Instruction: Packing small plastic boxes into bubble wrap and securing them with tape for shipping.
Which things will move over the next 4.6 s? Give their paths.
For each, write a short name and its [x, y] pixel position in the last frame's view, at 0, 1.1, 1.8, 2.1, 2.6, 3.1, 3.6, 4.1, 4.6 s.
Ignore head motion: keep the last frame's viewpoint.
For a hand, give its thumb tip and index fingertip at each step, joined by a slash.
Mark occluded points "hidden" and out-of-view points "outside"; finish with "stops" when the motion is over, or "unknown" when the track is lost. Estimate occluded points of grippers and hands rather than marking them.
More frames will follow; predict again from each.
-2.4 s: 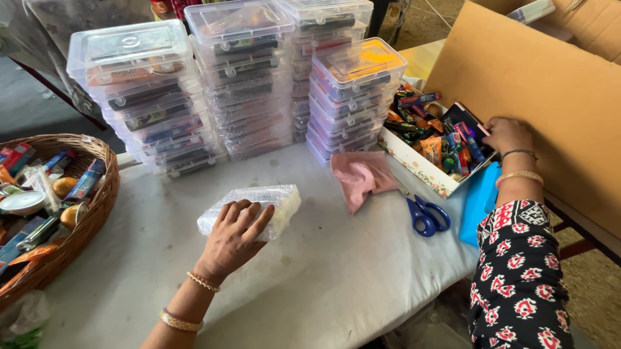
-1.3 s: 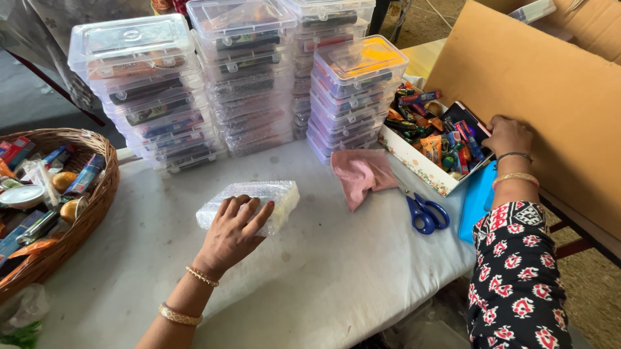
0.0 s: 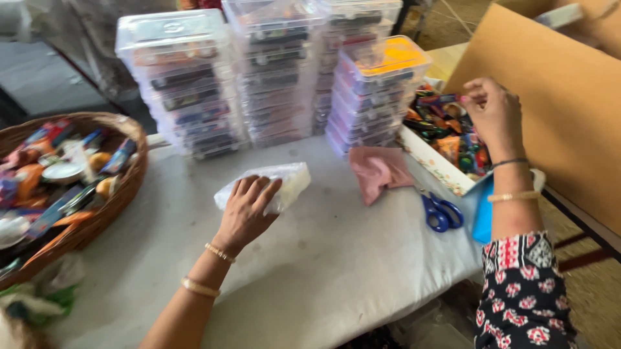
bubble-wrapped plastic box: [264, 188] [263, 166] [268, 175] [270, 179] [273, 186] [274, 185] [258, 169] [260, 172] [278, 181]
left hand: [277, 215]/[280, 179] [265, 188]/[256, 163] [262, 181]/[239, 149] [238, 167]/[237, 154] [243, 179]/[242, 163] [242, 183]/[241, 164] [218, 174]/[212, 161] [220, 179]/[215, 164] [239, 174]/[236, 160]
right hand: [466, 98]/[472, 89] [284, 171]/[286, 152] [295, 178]/[296, 143] [310, 157]/[298, 141] [318, 152]/[295, 159] [318, 146]/[294, 154] [298, 159]/[295, 149] [297, 158]/[295, 160] [315, 146]/[302, 139]

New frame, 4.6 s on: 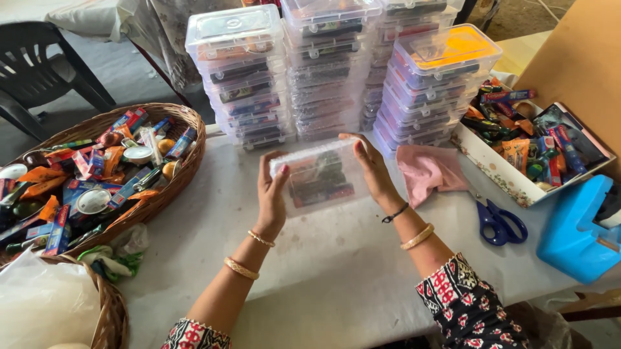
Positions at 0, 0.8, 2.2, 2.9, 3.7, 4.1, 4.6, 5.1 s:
bubble-wrapped plastic box: [318, 175] [314, 182] [327, 169] [317, 166] [326, 162] [323, 166] [322, 175] [328, 188]
left hand: [281, 167]/[279, 153] [286, 161]/[284, 169] [293, 166]/[293, 144] [282, 171]/[285, 151] [302, 169]/[299, 156] [300, 167]/[294, 154] [286, 161]/[284, 156] [302, 170]/[302, 169]
right hand: [358, 142]/[346, 135] [355, 150]/[356, 163] [374, 133]/[369, 127] [360, 144]/[354, 140] [364, 139]/[356, 138] [361, 143]/[352, 143] [351, 144]/[353, 158] [355, 145]/[359, 162]

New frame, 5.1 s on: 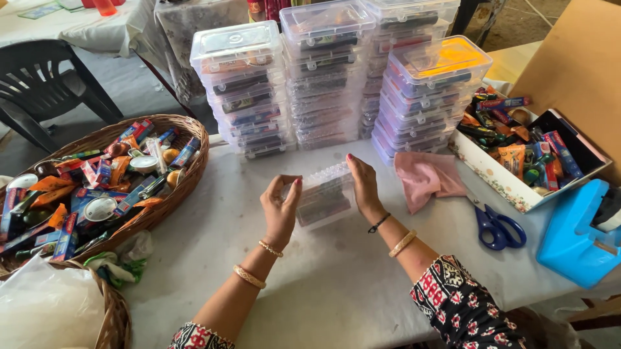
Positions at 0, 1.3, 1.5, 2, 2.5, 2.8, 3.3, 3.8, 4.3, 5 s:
bubble-wrapped plastic box: [322, 197] [310, 161] [317, 159] [333, 163] [326, 174] [322, 181] stops
clear plastic box with dark items: [409, 11] [409, 11] [409, 11] [409, 11] [403, 15] outside [454, 46] [358, 50] [227, 29] [220, 30]
left hand: [298, 180]/[299, 179] [280, 167]/[289, 162] [276, 167]/[271, 162] [384, 42]/[391, 4] [380, 20]/[382, 14] [405, 15]/[409, 1] [424, 77]/[432, 56] [328, 97]/[330, 75] [214, 68]/[201, 34] [381, 48]/[388, 29]
right hand: [351, 155]/[355, 172] [332, 190]/[311, 162] [336, 185]/[320, 158] [332, 190]/[318, 168] [327, 193]/[324, 177] [325, 199]/[321, 182] [332, 204]/[322, 182] [332, 201]/[316, 178] [330, 203]/[315, 178] [329, 202]/[320, 180]

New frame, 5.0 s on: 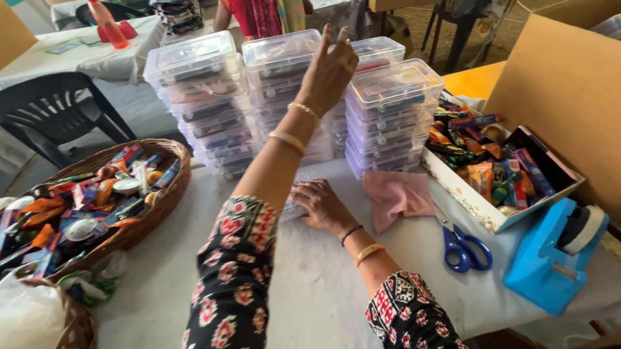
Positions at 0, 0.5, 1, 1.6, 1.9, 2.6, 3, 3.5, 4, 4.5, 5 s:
bubble-wrapped plastic box: [296, 197] [296, 197] [296, 197] [312, 181] [317, 148] [368, 31] [356, 47] [367, 45] [372, 43] [348, 47] [339, 51]
clear plastic box with red and blue items: [373, 54] [375, 51] [369, 42] [235, 201] [240, 210] [245, 212] stops
left hand: [344, 68]/[350, 50] [345, 52]/[348, 50] [333, 90]/[326, 58] [222, 233]/[216, 213] [226, 244]/[230, 222] [227, 248]/[233, 225] [232, 250]/[237, 225] stops
right hand: [301, 217]/[290, 195] [300, 219]/[292, 196] [307, 211]/[294, 185] [330, 195]/[331, 171] [345, 175]/[353, 144] [391, 41]/[380, 17] [384, 58]/[369, 34] [387, 37]/[402, 31] [401, 34]/[393, 34] [345, 71]/[340, 38] [346, 61]/[344, 44]

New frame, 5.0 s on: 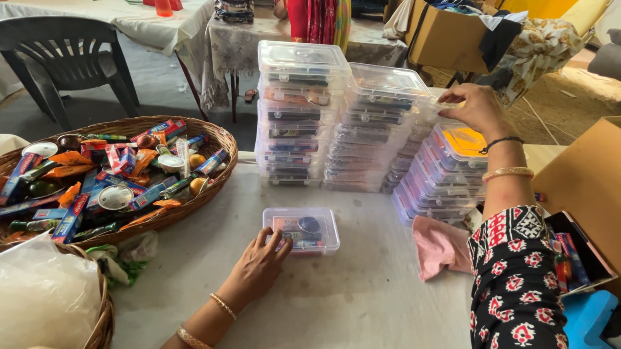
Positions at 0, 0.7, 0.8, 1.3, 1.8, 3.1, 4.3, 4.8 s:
bubble-wrapped plastic box: [439, 102] [435, 100] [437, 100] [440, 100] [464, 101] stops
clear plastic box with red and blue items: [301, 231] [301, 231] [301, 231] [301, 231] [301, 231] [313, 235] [349, 232] [349, 232]
bubble wrap sheet: hidden hidden hidden hidden hidden hidden [521, 342] outside
left hand: [276, 264]/[288, 238] [279, 263]/[290, 236] [279, 263]/[290, 236] [275, 259]/[289, 235] [275, 260]/[288, 236] [286, 255]/[296, 243] unknown
right hand: [440, 113]/[442, 97] [434, 108]/[435, 102] [433, 108]/[435, 101] [436, 102]/[436, 96] [443, 96]/[447, 91] [350, 237]/[347, 221] outside outside

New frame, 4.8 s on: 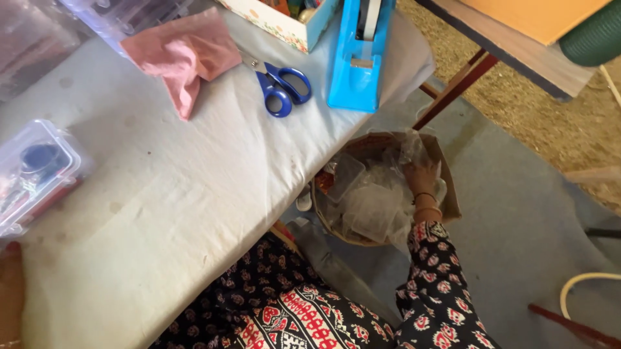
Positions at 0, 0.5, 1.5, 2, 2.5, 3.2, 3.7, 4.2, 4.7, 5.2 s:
bubble wrap sheet: [412, 165] [429, 167] [176, 172] [84, 160] [77, 133] [33, 149] [57, 148] [36, 194] [58, 238] [94, 214]
right hand: [406, 167]/[409, 165] [452, 164]/[457, 160] [129, 120]/[125, 112] [48, 131]/[31, 79] [93, 62]/[95, 57] [58, 108]/[53, 89] [73, 90]/[70, 82] [47, 152]/[15, 110] [57, 189]/outside [51, 138]/[31, 134]

